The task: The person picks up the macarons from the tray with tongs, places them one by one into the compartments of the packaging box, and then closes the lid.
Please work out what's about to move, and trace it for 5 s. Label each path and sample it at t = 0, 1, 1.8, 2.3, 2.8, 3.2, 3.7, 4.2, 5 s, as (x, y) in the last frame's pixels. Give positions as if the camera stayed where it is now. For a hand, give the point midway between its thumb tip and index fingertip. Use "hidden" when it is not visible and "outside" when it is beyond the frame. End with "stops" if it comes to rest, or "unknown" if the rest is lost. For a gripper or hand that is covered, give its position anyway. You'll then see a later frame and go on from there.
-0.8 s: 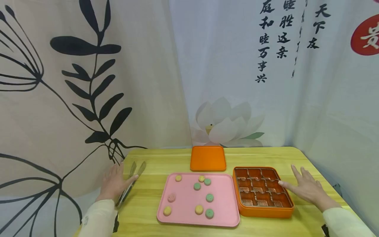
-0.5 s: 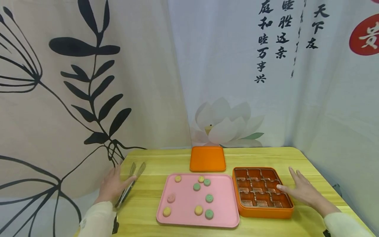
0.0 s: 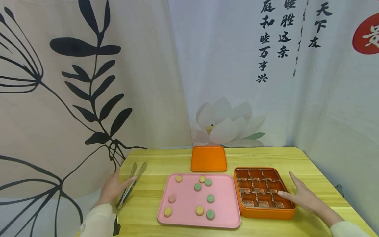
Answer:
metal tongs: (131, 183) (131, 183) (133, 181) (132, 181) (132, 180) (131, 180) (134, 173) (153, 169) (170, 180)
left hand: (123, 172) (124, 181) (126, 184) (126, 185) (127, 187) (125, 188) (128, 181) (144, 175) (159, 184)
right hand: (281, 180) (278, 188) (279, 193) stops

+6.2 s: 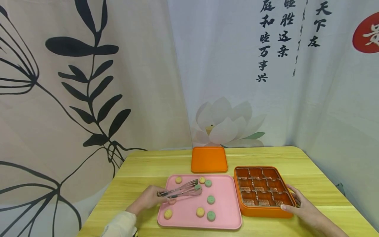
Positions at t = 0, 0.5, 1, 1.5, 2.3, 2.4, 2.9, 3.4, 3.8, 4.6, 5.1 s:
metal tongs: (179, 191) (179, 190) (178, 190) (182, 186) (205, 182) (210, 183) (230, 192) (226, 188) (212, 183) (174, 176) (160, 181)
green macaron: (198, 188) (196, 186) (195, 185) (198, 182) (223, 178) (228, 180) (248, 191) (247, 203) stops
left hand: (167, 198) (166, 198) (166, 198) (169, 195) (190, 190) (196, 190) (213, 197) (210, 194) (198, 190) (164, 183) (150, 189)

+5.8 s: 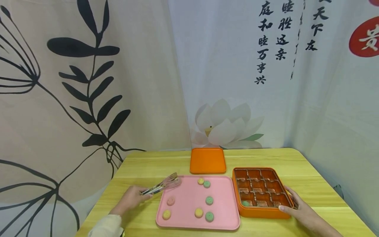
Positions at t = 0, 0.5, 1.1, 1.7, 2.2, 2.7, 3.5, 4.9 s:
metal tongs: (160, 186) (161, 188) (161, 187) (173, 184) (191, 181) (219, 180) (244, 193) (192, 176)
yellow macaron: (177, 180) (177, 180) (176, 179) (189, 177) (208, 176) (238, 178) (260, 202) (260, 202)
left hand: (149, 195) (151, 196) (151, 195) (161, 192) (176, 189) (205, 188) (226, 198) (178, 183)

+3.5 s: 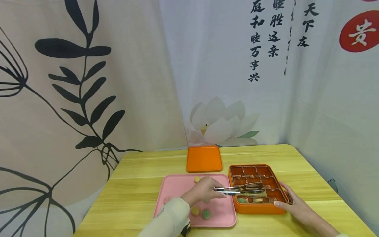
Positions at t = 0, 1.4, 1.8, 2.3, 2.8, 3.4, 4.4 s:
metal tongs: (240, 190) (188, 175) (170, 178) (152, 186) (145, 194) (146, 199) (153, 193)
pink macaron: (166, 201) (166, 201) (166, 201) (166, 201) (166, 201) (166, 201) (171, 187)
left hand: (222, 196) (174, 182) (158, 185) (141, 193) (133, 202) (133, 205) (141, 201)

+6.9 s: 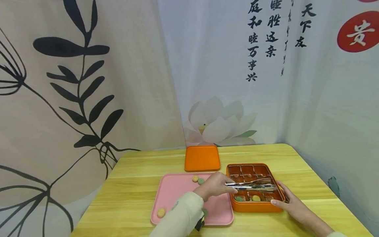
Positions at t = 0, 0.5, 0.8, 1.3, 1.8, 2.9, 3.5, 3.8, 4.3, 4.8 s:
metal tongs: (250, 186) (246, 184) (240, 180) (227, 177) (213, 176) (152, 197) (135, 215) (137, 217) (139, 218) (147, 206)
yellow macaron: (161, 213) (161, 213) (161, 213) (161, 213) (161, 213) (161, 213) (161, 213) (161, 213) (161, 213) (167, 199)
left hand: (233, 190) (230, 189) (223, 188) (211, 183) (197, 184) (139, 206) (122, 224) (123, 228) (125, 228) (134, 215)

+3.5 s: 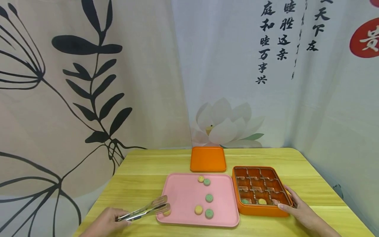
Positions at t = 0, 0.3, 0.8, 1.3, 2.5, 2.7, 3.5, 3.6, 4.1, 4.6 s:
metal tongs: (143, 211) (145, 214) (146, 215) (154, 203) (212, 174) (221, 174) (223, 174) (220, 174) (210, 174) (194, 181)
yellow macaron: (166, 212) (166, 212) (166, 212) (173, 197) (228, 170) (237, 172) (245, 188) stops
left hand: (130, 220) (130, 224) (133, 224) (142, 212) (198, 181) (205, 182) (207, 183) (206, 183) (196, 182) (179, 189)

